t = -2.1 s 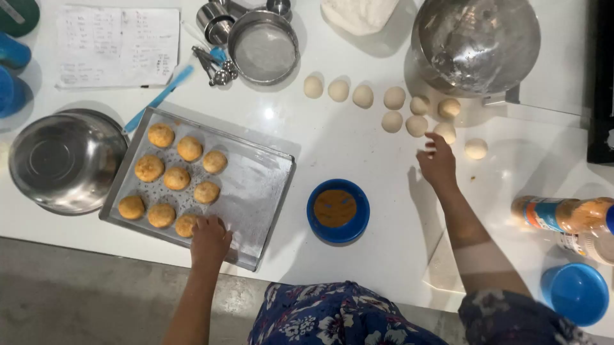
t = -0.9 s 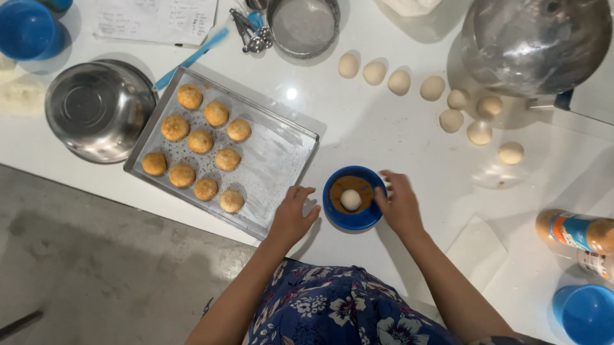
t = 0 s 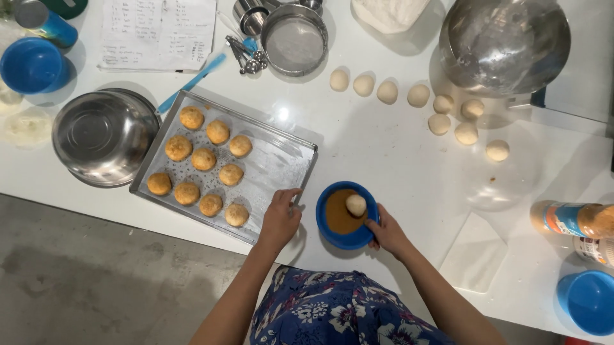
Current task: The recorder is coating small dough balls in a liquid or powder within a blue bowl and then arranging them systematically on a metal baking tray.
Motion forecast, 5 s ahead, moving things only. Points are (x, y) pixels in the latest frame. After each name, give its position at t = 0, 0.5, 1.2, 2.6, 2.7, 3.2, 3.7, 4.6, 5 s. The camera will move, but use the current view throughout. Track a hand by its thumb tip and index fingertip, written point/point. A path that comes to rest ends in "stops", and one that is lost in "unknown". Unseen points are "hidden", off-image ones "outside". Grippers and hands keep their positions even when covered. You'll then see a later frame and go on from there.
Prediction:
blue bowl with brown coating powder: (347, 215) (351, 209) (352, 205) (360, 195) (360, 195) (356, 205) (364, 193) (362, 204) (362, 204)
small dough ball: (356, 205) (352, 210) (353, 209) (356, 202) (356, 203) (362, 201) (365, 196) (367, 202) (360, 193)
left hand: (295, 209)/(299, 189) (297, 208)/(302, 189) (297, 209)/(302, 190) (329, 221)/(330, 198) (329, 221)/(331, 197) (304, 206)/(306, 182) (305, 209)/(308, 185) stops
right hand: (370, 215)/(371, 202) (371, 212)/(371, 200) (371, 212)/(370, 202) (388, 188)/(394, 178) (384, 195)/(393, 181) (383, 203)/(384, 191) (382, 201)/(382, 191) (385, 214)/(383, 205) (389, 210)/(387, 202)

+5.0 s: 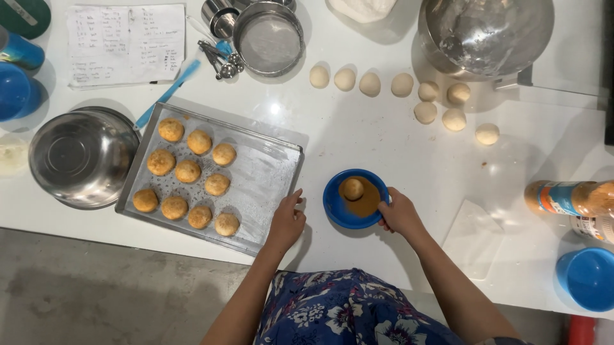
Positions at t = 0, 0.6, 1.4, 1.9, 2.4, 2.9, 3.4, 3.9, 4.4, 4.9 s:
small dough ball: (352, 189) (355, 189) (365, 198) (344, 196) (245, 194) (247, 193) (234, 193) stops
small dough ball: (486, 133) (486, 133) (486, 133) (486, 133) (486, 133) (486, 133) (479, 125) (474, 146) (348, 197) (352, 192)
left hand: (300, 214)/(301, 189) (301, 216)/(302, 190) (372, 211)/(363, 180) (357, 200)/(349, 188) (252, 197)/(238, 187) (258, 197)/(238, 182) (275, 211)/(254, 195) (318, 232)/(305, 211) (319, 226)/(309, 203) (305, 220)/(301, 198)
right hand: (382, 204)/(380, 195) (354, 204)/(349, 187) (374, 179)/(360, 190) (372, 199)/(370, 190) (359, 202)/(358, 195) (397, 179)/(392, 165) (466, 133)/(475, 121) (464, 148)/(474, 144) (363, 203)/(362, 181) (383, 204)/(384, 195)

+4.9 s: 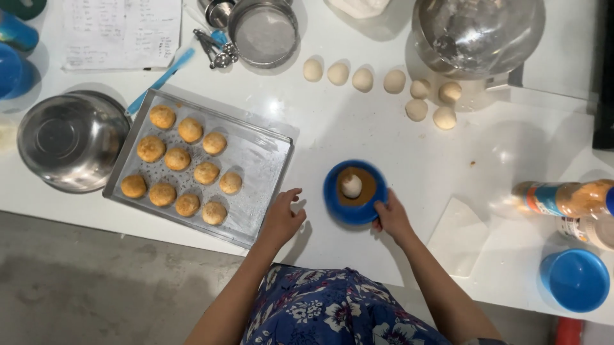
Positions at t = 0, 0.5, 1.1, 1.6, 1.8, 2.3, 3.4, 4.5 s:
blue bowl with brown coating powder: (355, 193) (352, 192) (354, 193) (351, 208) stops
small dough ball: (351, 186) (348, 189) (345, 191) (342, 193) (346, 195) (344, 196) (346, 203) (345, 197)
left hand: (303, 211)/(300, 189) (302, 211)/(301, 187) (301, 211)/(300, 187) (300, 212)/(299, 189) (300, 212)/(299, 189) (306, 214)/(306, 194) (303, 216)/(304, 198) (309, 217)/(311, 200)
right hand: (381, 198)/(383, 190) (370, 204)/(369, 193) (370, 197)/(391, 178) (338, 204)/(343, 181) (342, 197)/(350, 186) (339, 205)/(344, 188) (352, 212)/(346, 188) (351, 207)/(360, 206)

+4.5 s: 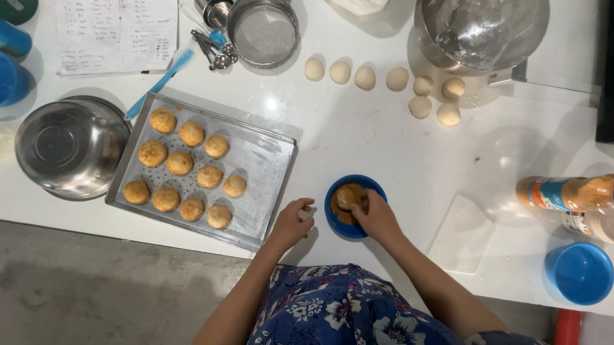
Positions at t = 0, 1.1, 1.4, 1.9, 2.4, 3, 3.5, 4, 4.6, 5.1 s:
small dough ball: (346, 197) (330, 207) (333, 210) (315, 211) (243, 170) stops
small dough ball: (448, 114) (448, 114) (448, 114) (448, 114) (448, 114) (461, 117) (461, 128) (342, 217) (359, 200) (355, 194)
left hand: (311, 219)/(313, 201) (316, 221)/(317, 203) (325, 215)/(323, 200) (324, 188)/(331, 191) (240, 152)/(242, 154) (263, 158)/(250, 155) (323, 213)/(318, 198) (315, 228)/(311, 208) (288, 226)/(286, 206) (288, 223)/(289, 202)
right hand: (353, 207)/(361, 207) (333, 218)/(337, 194) (335, 220)/(338, 201) (350, 213)/(360, 202) (350, 221)/(352, 213) (449, 129)/(467, 105) (454, 120)/(455, 122) (339, 231)/(338, 204) (382, 214)/(385, 196) (379, 207)/(385, 193)

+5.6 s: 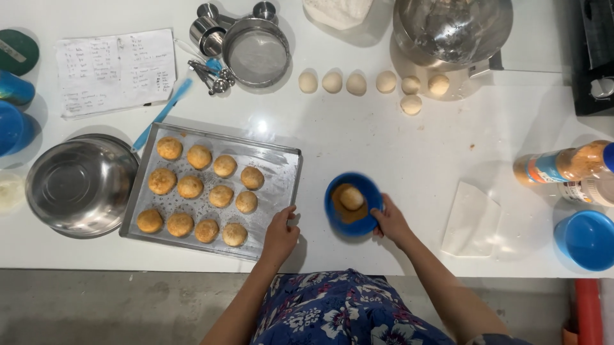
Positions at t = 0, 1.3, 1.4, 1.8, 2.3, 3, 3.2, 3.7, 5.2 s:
small dough ball: (351, 198) (352, 199) (351, 201) (364, 191) (347, 207) (349, 206) (353, 210) (360, 217) hidden
left hand: (295, 228)/(293, 207) (304, 228)/(302, 207) (305, 228)/(302, 207) (305, 228)/(302, 207) (304, 226)/(303, 206) (300, 228)/(299, 208) (299, 229)/(298, 209) (319, 228)/(320, 209) (271, 245)/(256, 232)
right hand: (372, 209)/(373, 195) (368, 215)/(367, 201) (372, 208)/(373, 197) (376, 203)/(379, 188) (372, 204)/(385, 188) (345, 216)/(348, 199) (352, 224)/(349, 192) (353, 217)/(359, 207) (350, 207)/(351, 204)

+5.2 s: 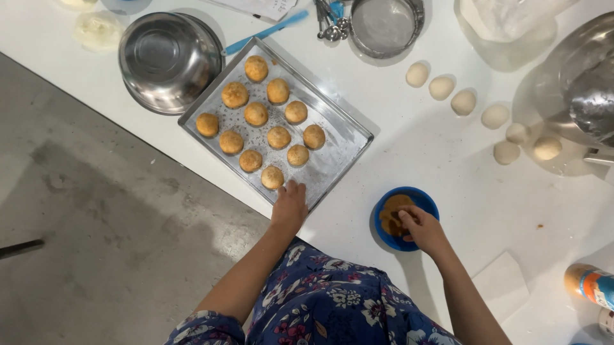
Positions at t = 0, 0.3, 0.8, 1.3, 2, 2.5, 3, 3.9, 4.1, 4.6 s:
small dough ball: (314, 137) (314, 137) (314, 137) (314, 137) (314, 137) (314, 137) (314, 137) (312, 128) (299, 144) hidden
small dough ball: hidden (290, 194) (290, 194) (291, 183) (288, 175) (286, 168) stops
coated dough ball: (272, 177) (272, 177) (272, 177) (272, 177) (272, 177) (278, 170) (262, 152) stops
left hand: (305, 207)/(299, 188) (273, 183)/(263, 163) (195, 141)/(185, 116) (226, 124)/(224, 119) (223, 131)/(231, 112) (246, 149)/(256, 143) (266, 178)/(278, 165) (283, 144)/(292, 137) (278, 146)/(288, 125) (264, 127)/(272, 118)
right hand: (401, 212)/(400, 209) (403, 198)/(400, 195) (320, 196)/(316, 189) (292, 196)/(301, 174) (282, 188)/(295, 164) (278, 185)/(285, 166) (297, 162)/(313, 142) (308, 139)/(316, 119) (293, 157)/(304, 135) (294, 135)/(309, 116)

